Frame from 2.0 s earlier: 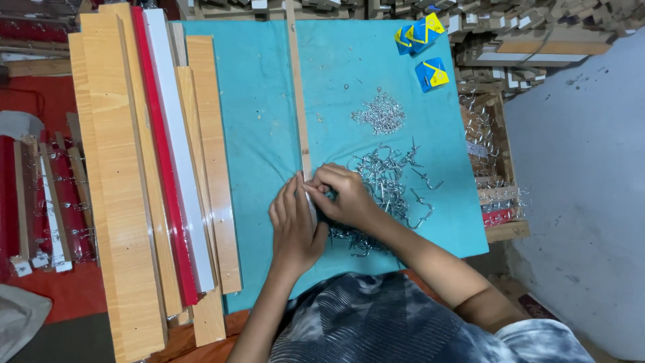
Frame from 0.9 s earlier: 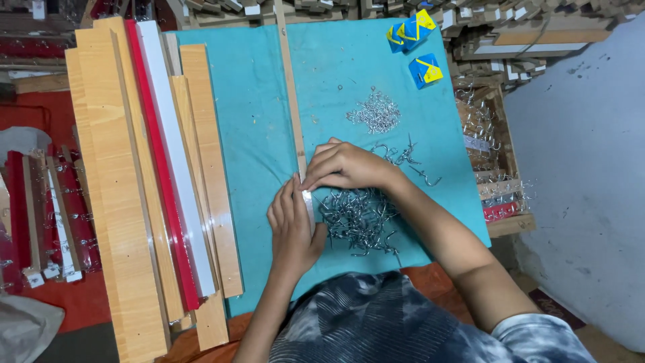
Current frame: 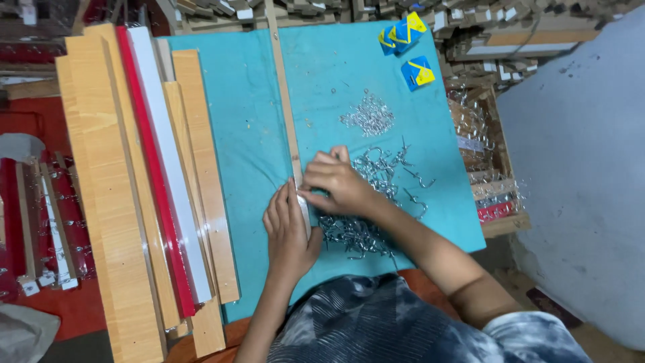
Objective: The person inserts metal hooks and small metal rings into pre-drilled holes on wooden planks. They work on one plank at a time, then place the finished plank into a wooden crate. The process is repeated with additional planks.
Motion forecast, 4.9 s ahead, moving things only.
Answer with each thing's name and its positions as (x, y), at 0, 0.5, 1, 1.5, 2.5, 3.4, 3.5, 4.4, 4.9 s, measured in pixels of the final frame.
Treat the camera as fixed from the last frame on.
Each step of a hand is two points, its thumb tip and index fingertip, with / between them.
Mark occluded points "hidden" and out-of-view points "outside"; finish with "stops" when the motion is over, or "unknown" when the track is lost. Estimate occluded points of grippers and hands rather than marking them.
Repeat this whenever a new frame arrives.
right hand: (297, 197)/(306, 194) (303, 197)/(300, 195) (305, 198)/(306, 193) (298, 193)/(307, 190) (301, 199)/(306, 191) (303, 196)/(299, 194) (299, 197)/(300, 194) (296, 196)/(296, 192) (419, 181)/(425, 171)

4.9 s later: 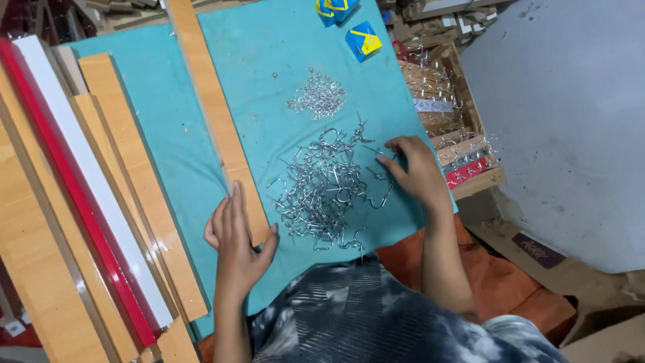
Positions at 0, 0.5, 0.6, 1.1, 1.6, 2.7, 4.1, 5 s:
long light-brown wooden plank: (217, 116) (222, 133) (223, 136) (219, 132) (218, 126) (220, 128) (213, 119) (211, 120)
silver metal screw hook: (383, 154) (349, 180) (327, 200) (274, 221) hidden (265, 227) stops
silver metal screw hook: hidden hidden hidden hidden hidden (311, 186) (248, 175) (240, 171)
left hand: (271, 227)/(240, 187) (286, 237)/(243, 186) (285, 238)/(243, 187) (285, 238)/(241, 187) (282, 238)/(239, 188) (287, 235)/(243, 190) (270, 231)/(230, 182) (267, 232)/(228, 183)
right hand: (378, 157)/(384, 145) (350, 180)/(355, 177) (317, 210)/(318, 200) (278, 224)/(271, 226) (270, 228)/(272, 233) (309, 194)/(311, 186) (255, 169)/(248, 171) (253, 174)/(243, 176)

